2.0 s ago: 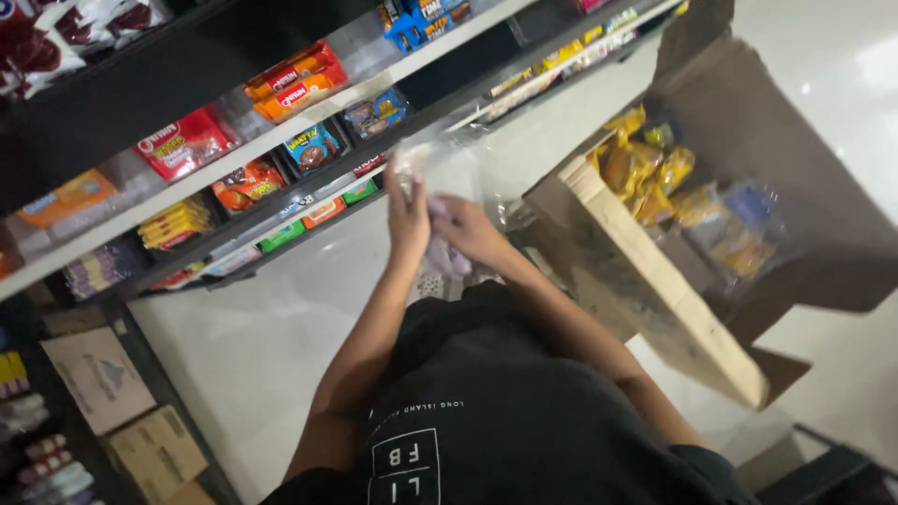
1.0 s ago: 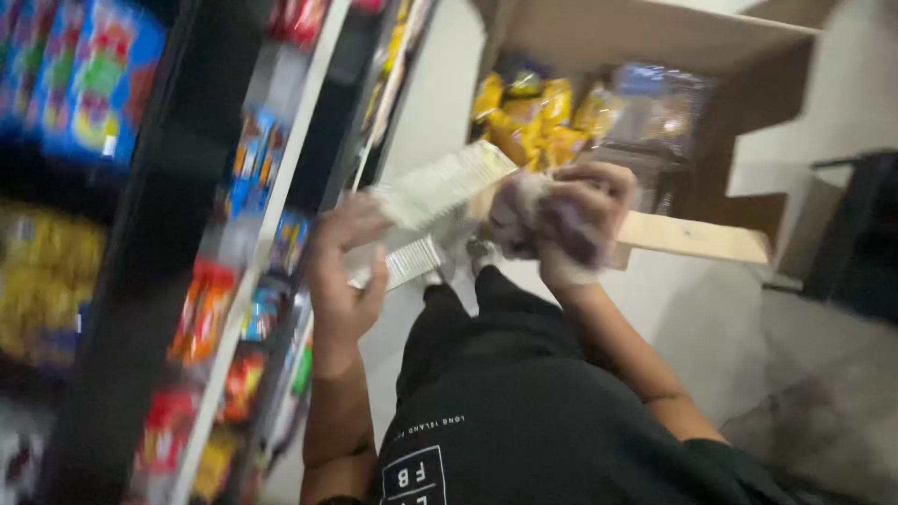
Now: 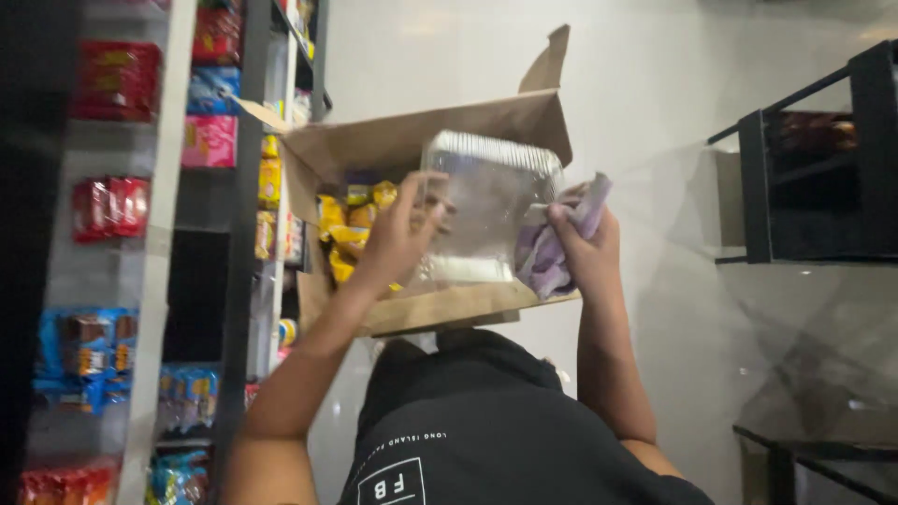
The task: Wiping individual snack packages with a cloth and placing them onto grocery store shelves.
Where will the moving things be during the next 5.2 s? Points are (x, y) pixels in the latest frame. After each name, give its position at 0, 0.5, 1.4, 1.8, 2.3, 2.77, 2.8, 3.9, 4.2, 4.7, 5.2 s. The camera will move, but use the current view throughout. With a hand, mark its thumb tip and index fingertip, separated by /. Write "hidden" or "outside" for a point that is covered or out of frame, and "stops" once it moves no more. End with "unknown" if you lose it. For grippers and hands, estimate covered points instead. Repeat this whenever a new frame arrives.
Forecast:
purple and white cloth: (561, 241) (651, 185) (551, 205) (405, 213) (437, 211) (465, 217) (483, 203) (470, 216) (502, 220) (526, 198) (585, 208)
clear plastic tray: (485, 208) (496, 155) stops
yellow snack packet: hidden (383, 186) (413, 184) (458, 189) (454, 174) (458, 181) (455, 182) (461, 167) (464, 167) (465, 175) (508, 167)
left hand: (450, 208)/(444, 174) (467, 188)/(438, 171) (405, 189)/(403, 166) (419, 193)/(427, 184) (442, 193)/(436, 179) (467, 221)/(450, 178) (461, 218)/(449, 180) (446, 186)/(462, 165) (467, 189)/(471, 152) (419, 142)/(453, 144) (498, 160)/(501, 139)
right hand: (549, 207)/(564, 199) (659, 197)/(683, 156) (550, 206)/(581, 168) (397, 227)/(400, 186) (440, 206)/(444, 185) (480, 220)/(485, 208) (489, 201)/(499, 191) (441, 220)/(458, 176) (479, 222)/(489, 185) (491, 237)/(502, 173) (546, 226)/(580, 174)

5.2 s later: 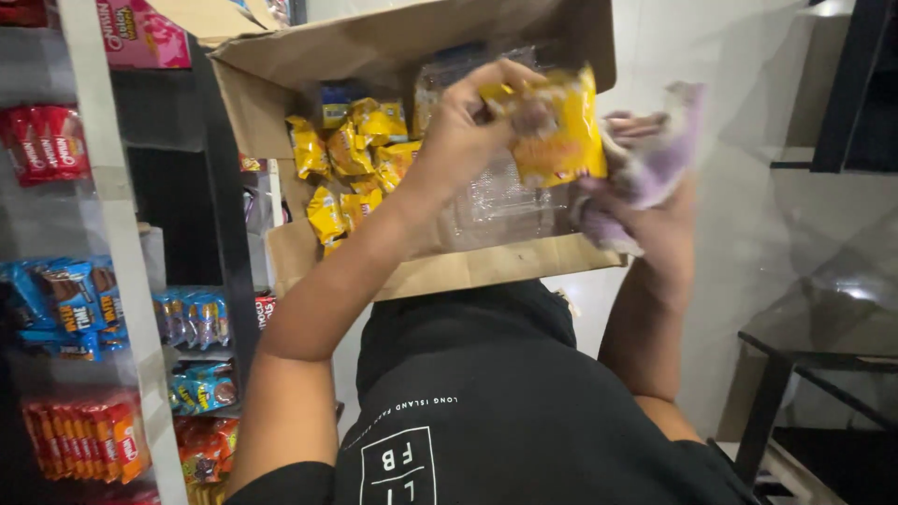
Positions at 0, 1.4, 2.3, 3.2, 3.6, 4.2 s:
purple and white cloth: (645, 168) (616, 143) (492, 139) (579, 109) (542, 148) (500, 179)
yellow snack packet: (556, 129) (535, 180) stops
yellow snack packet: (398, 163) (434, 164) (451, 170) (493, 179) (483, 188) (448, 251)
left hand: (538, 117)/(539, 87) (440, 162)/(426, 147) (469, 164)/(475, 132) (464, 159)/(480, 144) (459, 99)/(460, 88) (439, 123)/(440, 32)
right hand: (595, 192)/(639, 124) (572, 163)/(635, 116) (468, 149)/(488, 116) (555, 106)/(577, 75) (537, 127)/(556, 92) (483, 185)/(501, 158)

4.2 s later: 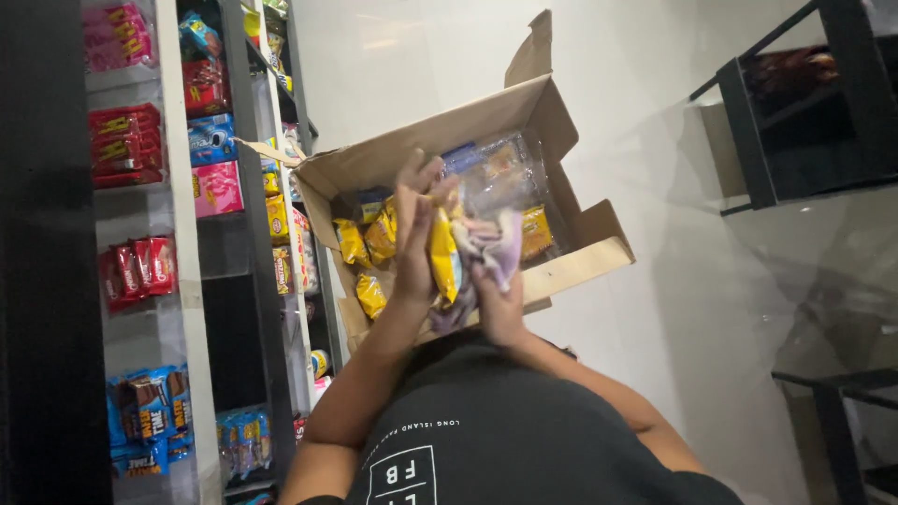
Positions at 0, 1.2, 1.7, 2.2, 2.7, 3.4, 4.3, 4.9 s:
purple and white cloth: (487, 255) (540, 246) (457, 290) (641, 238) (622, 242) (560, 251) (484, 262) (490, 227)
yellow snack packet: (445, 255) (497, 321) (403, 255) (486, 252) (507, 282) (498, 282) stops
yellow snack packet: (415, 288) (415, 288) (415, 288) (415, 288) (415, 288) (415, 288) (410, 274) (411, 267)
left hand: (435, 202)/(431, 158) (517, 283)/(510, 238) (386, 250)/(393, 217) (498, 253)/(487, 237) (496, 279)/(493, 276) (422, 337)/(418, 328) (448, 304)/(445, 267) (437, 274)/(448, 261)
right hand: (475, 261)/(485, 240) (538, 242)/(539, 215) (445, 309)/(445, 286) (654, 239)/(664, 221) (641, 238)/(641, 221) (558, 250)/(572, 233) (447, 285)/(469, 244) (465, 248)/(491, 212)

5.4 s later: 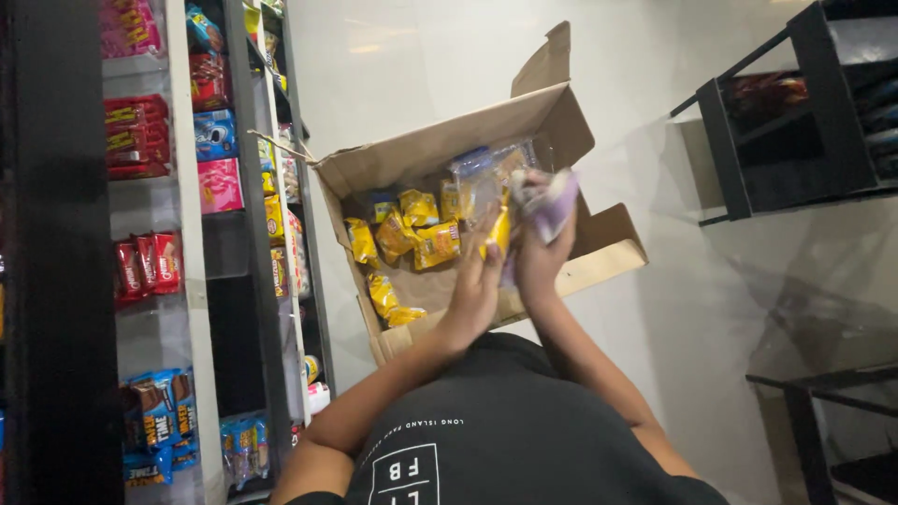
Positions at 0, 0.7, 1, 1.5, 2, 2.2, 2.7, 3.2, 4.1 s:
purple and white cloth: (544, 208) (518, 236) (531, 238) (499, 240) (496, 268) (477, 299) (451, 316) (428, 321) (424, 292)
yellow snack packet: (497, 233) (480, 240) (482, 242) (471, 256) (448, 275) (442, 260) (428, 229) (374, 255) (428, 185)
left hand: (498, 244)/(504, 204) (466, 230)/(475, 216) (441, 213)/(467, 212) (446, 208)/(454, 193) (439, 239)/(428, 199) (435, 243)/(468, 244) (419, 256)/(437, 225) (355, 263)/(383, 232) (417, 238)/(393, 203)
right hand: (517, 223)/(558, 183) (494, 232)/(539, 195) (537, 205)/(533, 190) (466, 254)/(486, 220) (482, 278)/(489, 242) (471, 322)/(454, 290) (430, 329)/(431, 299) (419, 318)/(414, 305) (514, 264)/(503, 228)

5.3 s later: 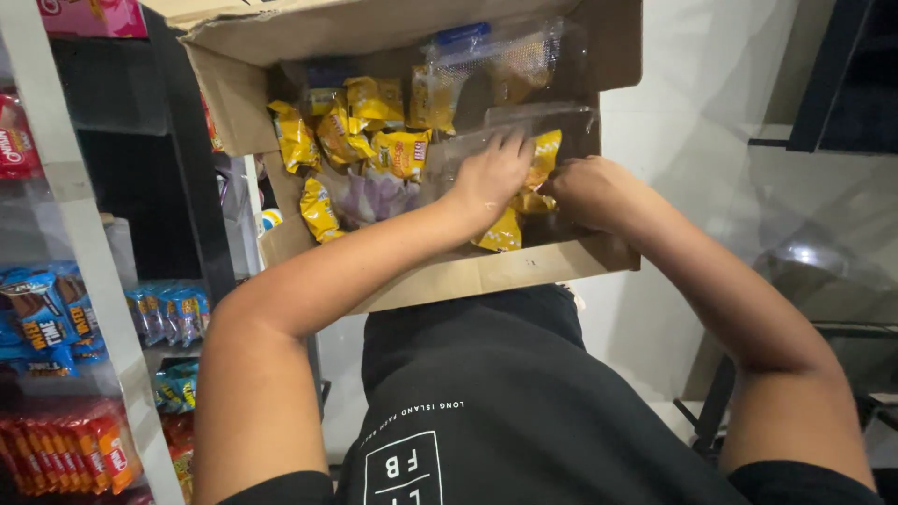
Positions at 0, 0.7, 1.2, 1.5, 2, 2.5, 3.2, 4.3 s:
purple and white cloth: (376, 198) (376, 198) (410, 264) (435, 220) (423, 249) (484, 279) (412, 288) (458, 190)
clear plastic tray: (522, 171) (569, 307) stops
yellow snack packet: (500, 229) (426, 319) (426, 319) (426, 319) (426, 319) (426, 319) (426, 319) hidden
yellow snack packet: (319, 210) (339, 216) (353, 220) (362, 223) (369, 255) (426, 243) (365, 211) (355, 261)
left hand: (524, 156)/(526, 147) (365, 230)/(353, 213) (384, 216)/(384, 213) (379, 209)/(383, 195) (416, 179)/(414, 134) (447, 194)/(459, 117) (427, 172)/(417, 120) (363, 154)/(374, 103)
right hand: (564, 207)/(562, 199) (448, 221)/(440, 210) (405, 248)/(380, 230) (454, 184)/(407, 171) (410, 222)/(430, 117) (455, 211)/(465, 134) (427, 230)/(438, 142) (438, 128)/(453, 103)

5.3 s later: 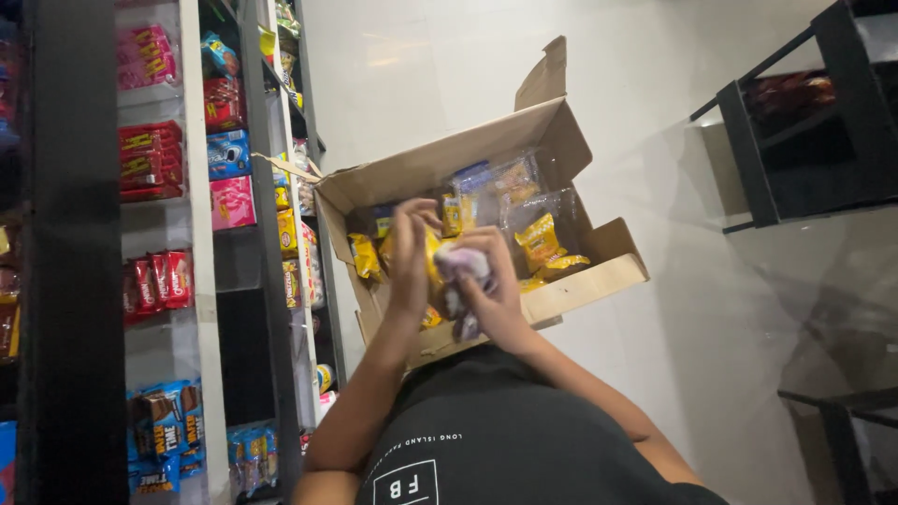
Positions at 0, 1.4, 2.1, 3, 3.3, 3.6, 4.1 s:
purple and white cloth: (464, 281) (466, 295) (464, 292) (454, 294) (457, 303) (434, 312) (439, 302)
yellow snack packet: (432, 260) (446, 265) hidden (423, 274) (428, 301) (411, 310) hidden
left hand: (420, 220)/(433, 206) (436, 238)/(442, 205) (472, 281)/(469, 239) (405, 257)/(400, 238) (376, 267)/(399, 246) (389, 268)/(397, 257) (440, 302)/(472, 321)
right hand: (452, 269)/(454, 247) (466, 293)/(461, 265) (460, 296)/(453, 266) (438, 306)/(433, 253) (433, 299)/(430, 270) (421, 303)/(420, 280) (429, 302)/(428, 270)

